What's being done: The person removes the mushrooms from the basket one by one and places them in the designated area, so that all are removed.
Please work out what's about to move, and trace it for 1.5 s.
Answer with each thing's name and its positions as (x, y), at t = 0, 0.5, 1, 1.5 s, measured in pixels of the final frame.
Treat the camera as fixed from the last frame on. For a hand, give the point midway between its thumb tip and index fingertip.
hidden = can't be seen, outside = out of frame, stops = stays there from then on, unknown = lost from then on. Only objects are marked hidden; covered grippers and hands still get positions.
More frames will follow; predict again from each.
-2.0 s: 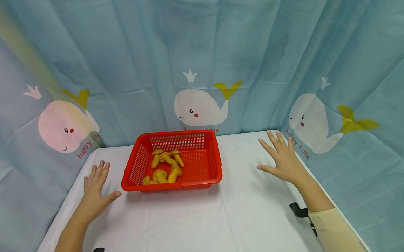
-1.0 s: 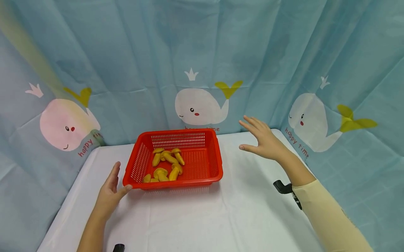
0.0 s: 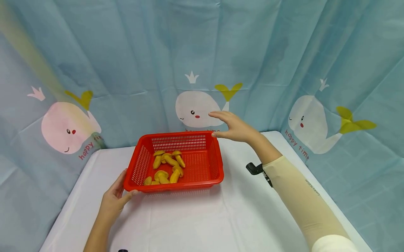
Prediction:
right hand: (206, 125) (186, 123) (175, 126) (170, 137)

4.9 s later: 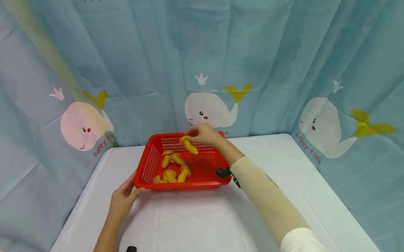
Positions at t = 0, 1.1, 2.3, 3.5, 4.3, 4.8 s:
yellow mushroom: (189, 144) (214, 142) (238, 148) (240, 157) stops
right hand: (182, 138) (210, 134) (236, 142) (238, 151) (241, 152) (243, 151)

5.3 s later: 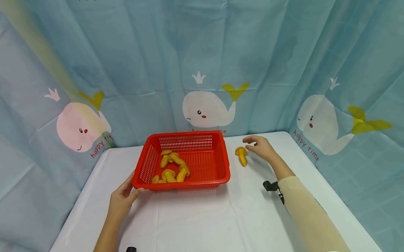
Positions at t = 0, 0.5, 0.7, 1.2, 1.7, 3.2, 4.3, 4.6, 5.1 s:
right hand: (241, 144) (235, 133) (230, 129) (212, 121) (192, 118) (166, 138) (167, 151) (168, 153) (168, 156)

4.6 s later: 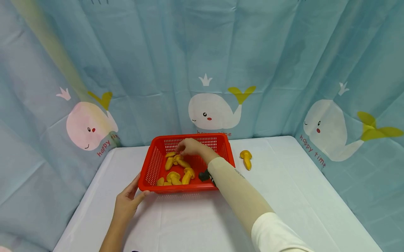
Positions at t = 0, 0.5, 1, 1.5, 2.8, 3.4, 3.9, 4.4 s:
yellow mushroom: (181, 162) (181, 162) (181, 163) (181, 161) (181, 146) (200, 145) (218, 143) (234, 143)
right hand: (173, 154) (173, 157) (173, 159) (173, 156) (175, 139) (195, 137) (214, 134) (232, 135)

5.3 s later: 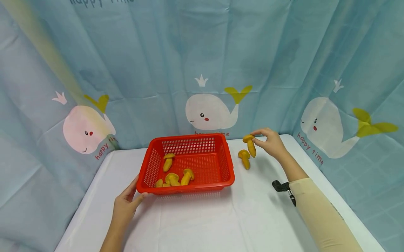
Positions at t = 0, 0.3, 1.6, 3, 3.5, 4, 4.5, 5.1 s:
yellow mushroom: (250, 145) (254, 148) (259, 157) stops
right hand: (249, 138) (253, 141) (258, 151) (256, 142) (240, 130) (210, 124) (191, 123) (176, 128)

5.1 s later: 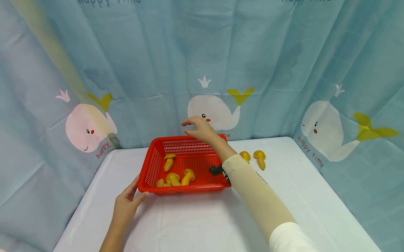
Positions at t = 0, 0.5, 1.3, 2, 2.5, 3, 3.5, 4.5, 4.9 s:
yellow mushroom: (169, 162) (169, 162) (169, 162) (169, 162) (169, 162) (169, 164) (171, 162) (165, 155) (169, 150)
right hand: (178, 128) (170, 136) (165, 149) (166, 154) (166, 156) (167, 159) (168, 158) (160, 151) (164, 147)

